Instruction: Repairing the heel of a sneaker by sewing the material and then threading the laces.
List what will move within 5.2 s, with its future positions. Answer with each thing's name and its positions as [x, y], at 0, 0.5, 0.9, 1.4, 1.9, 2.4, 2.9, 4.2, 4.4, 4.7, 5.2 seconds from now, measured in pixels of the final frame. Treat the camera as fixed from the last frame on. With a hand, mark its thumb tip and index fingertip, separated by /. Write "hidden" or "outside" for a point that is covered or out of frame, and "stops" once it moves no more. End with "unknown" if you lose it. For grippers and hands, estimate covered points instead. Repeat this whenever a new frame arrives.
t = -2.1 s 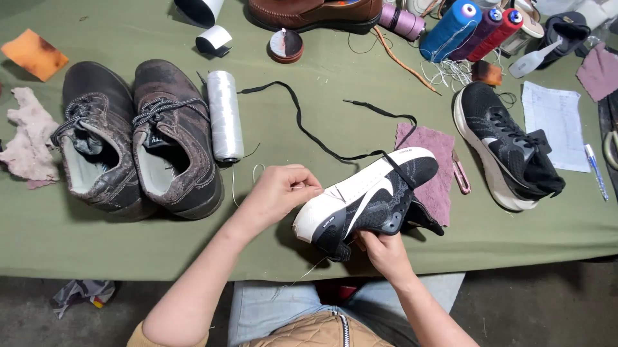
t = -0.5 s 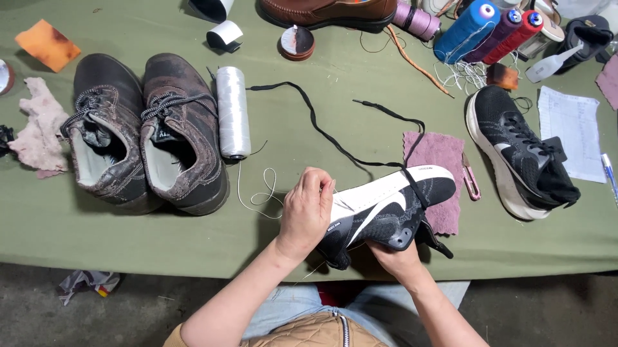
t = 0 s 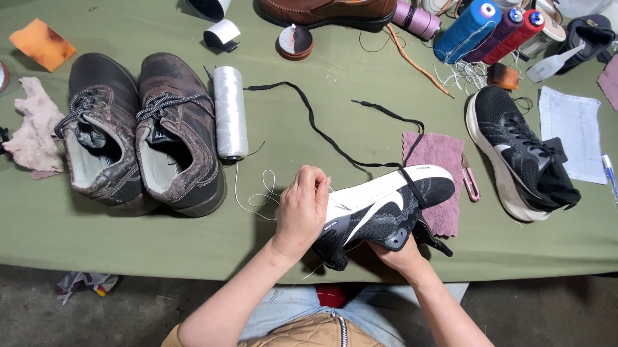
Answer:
black sneaker with white swoosh and loose lace: [380, 210] [379, 209] [380, 206] [383, 208] [383, 209] [384, 210] [390, 205] [390, 181] [386, 179] [381, 177] [375, 175]
wooden-handled sewing awl: hidden hidden hidden hidden hidden hidden hidden hidden [442, 205] [442, 195] [417, 209]
white sewing thread: [263, 198] [261, 196] [261, 196] [263, 196] [263, 195] [262, 196] [262, 196] [262, 196] [262, 196] [262, 196] [274, 210]
left hand: [325, 180]/[321, 186] [320, 176]/[318, 183] [318, 170]/[315, 177] [321, 170]/[318, 177] [321, 169]/[318, 176] [328, 167]/[323, 159] [363, 223]/[347, 209] [347, 191]/[338, 173] [339, 182]/[337, 167] [328, 167]/[323, 164] [328, 165]/[333, 155]
right hand: [363, 222]/[365, 216] [365, 219]/[365, 212] [362, 221]/[362, 214] [368, 216]/[366, 210] [367, 216]/[364, 210] [372, 223]/[368, 218] [375, 223]/[370, 217] [369, 201]/[370, 205] [368, 195]/[368, 197] [366, 194]/[364, 196] [372, 186]/[372, 198]

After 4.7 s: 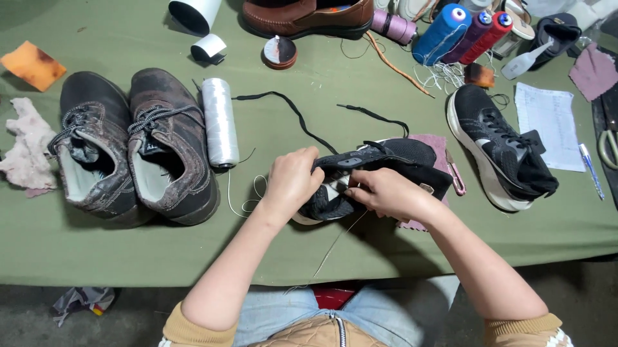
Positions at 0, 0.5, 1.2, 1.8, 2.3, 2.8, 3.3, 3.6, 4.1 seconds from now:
wooden-handled sewing awl: [425, 189] [401, 201] hidden hidden hidden [348, 179] [346, 175] [347, 172] [351, 177]
white sewing thread: [251, 202] [264, 213] [254, 187] stops
left hand: [316, 169]/[312, 167] [316, 168]/[320, 158] [343, 185]/[327, 169] [320, 173]/[320, 160] [338, 169]/[342, 176] [327, 176]/[326, 172] [312, 177]/[319, 169] [310, 171]/[316, 174] [326, 174]/[304, 178]
right hand: [353, 193]/[352, 195] [359, 185]/[360, 197] [365, 201]/[367, 199] [355, 186]/[360, 187] [357, 191]/[361, 189] [352, 187]/[356, 187] [348, 186]/[352, 187] [349, 186]/[353, 186] [355, 190]/[359, 190]

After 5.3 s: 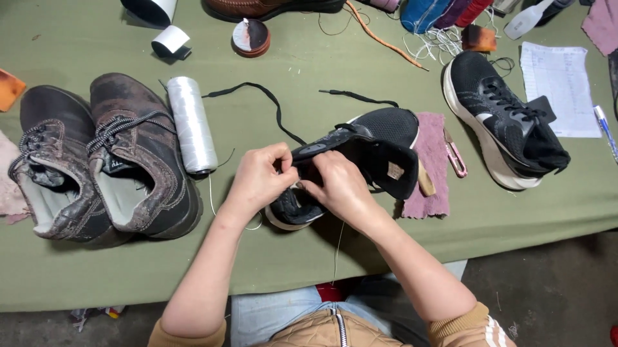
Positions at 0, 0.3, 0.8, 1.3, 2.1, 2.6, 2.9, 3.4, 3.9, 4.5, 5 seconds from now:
black sneaker with white swoosh and loose lace: [348, 159] [345, 164] [354, 173] [358, 174] [359, 176] [356, 178] [354, 174] [352, 175] [348, 165] [348, 171] [345, 173]
white sewing thread: [253, 226] [254, 226] [240, 206] [243, 206] [244, 206] [241, 206] [243, 207] [244, 210] [236, 209] [251, 226] [247, 225]
left hand: [296, 174]/[286, 173] [304, 189]/[292, 170] [342, 215]/[342, 209] [350, 232]/[343, 213] [347, 233]/[341, 213] [348, 232]/[343, 214] [345, 228]/[339, 208] [341, 227]/[336, 207] [299, 188]/[299, 173] [304, 176]/[310, 162] [309, 172]/[298, 179]
right hand: [305, 182]/[314, 173] [317, 185]/[316, 181] [325, 181]/[319, 171] [347, 188]/[345, 180] [344, 195]/[346, 186] [340, 199]/[345, 190] [345, 203]/[352, 192] [349, 198]/[353, 192] [307, 186]/[323, 182] [338, 176]/[340, 175] [340, 159]/[340, 165]

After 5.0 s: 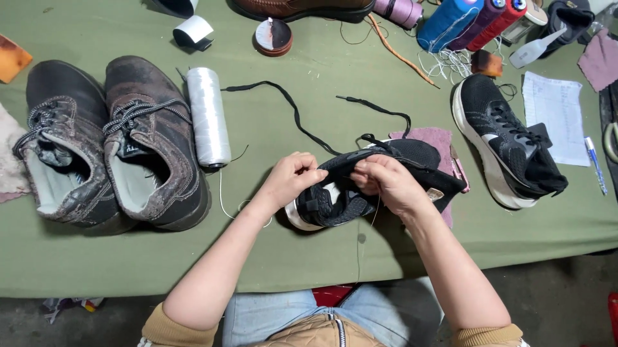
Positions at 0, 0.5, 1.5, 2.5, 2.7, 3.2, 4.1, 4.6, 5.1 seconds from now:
black sneaker with white swoosh and loose lace: [365, 178] [363, 182] [376, 181] [377, 189] [377, 189] [377, 189] [375, 177] stops
white sewing thread: [261, 222] [259, 215] [249, 209] [386, 199] [382, 191] [393, 199] [384, 196] [387, 182] [382, 173]
left hand: [325, 174]/[312, 180] [312, 180]/[314, 178] [339, 185]/[343, 180] [369, 179]/[364, 178] [376, 199]/[367, 188] [389, 204]/[395, 208] [382, 191]/[376, 187] [380, 199]/[371, 197] [374, 190]/[365, 183]
right hand: [357, 165]/[356, 170] [378, 172]/[377, 162] [363, 188]/[367, 187] [394, 170]/[391, 171] [393, 167]/[390, 170] [391, 167]/[387, 170] [397, 164]/[392, 166] [399, 162]/[394, 165] [391, 166]/[387, 170]

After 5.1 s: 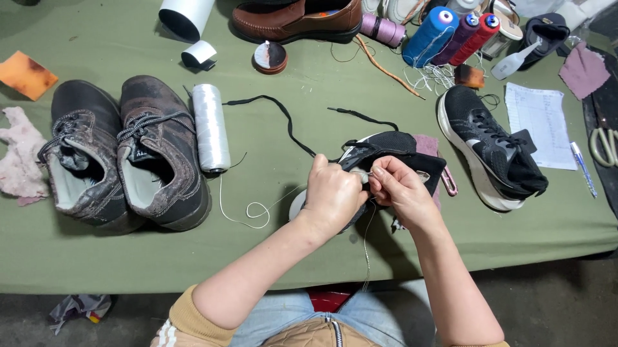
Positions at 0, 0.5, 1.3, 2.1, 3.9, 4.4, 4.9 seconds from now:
white sewing thread: [369, 175] [362, 185] [330, 173] [380, 199] [239, 157] [241, 141] [245, 140]
left hand: [363, 192]/[354, 186] [355, 191]/[352, 195] [379, 202]/[399, 196] [259, 151]/[265, 158] [319, 173]/[323, 177] [295, 169]/[304, 161] [326, 172]/[331, 164]
right hand: [375, 167]/[372, 172] [379, 167]/[375, 170] [382, 181]/[380, 171] [414, 205]/[409, 216] unknown

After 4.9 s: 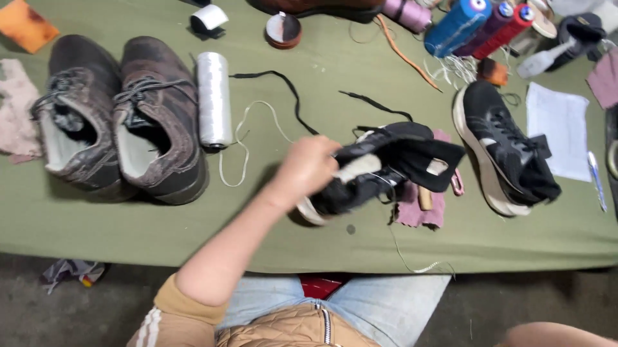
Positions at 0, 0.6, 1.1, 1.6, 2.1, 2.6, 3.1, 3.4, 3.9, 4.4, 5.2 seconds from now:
black sneaker with white swoosh and loose lace: [369, 172] [373, 149] [380, 156] [392, 200] [388, 202] [389, 202] [389, 205] [389, 205] [389, 205] [390, 200] [390, 196]
wooden-handled sewing awl: [425, 198] [445, 174] [387, 203] [404, 242] [398, 249] hidden hidden hidden hidden hidden hidden
white sewing thread: [253, 120] [250, 115] [253, 119] [253, 133] stops
left hand: [334, 162]/[340, 155] [314, 137]/[326, 131] [326, 150]/[333, 141] [357, 220]/[349, 215] [349, 221]/[352, 196] [352, 223]/[356, 203] [351, 221]/[360, 202] [351, 219]/[360, 201] [350, 218]/[359, 200] [349, 217]/[358, 200] [347, 211]/[357, 194]

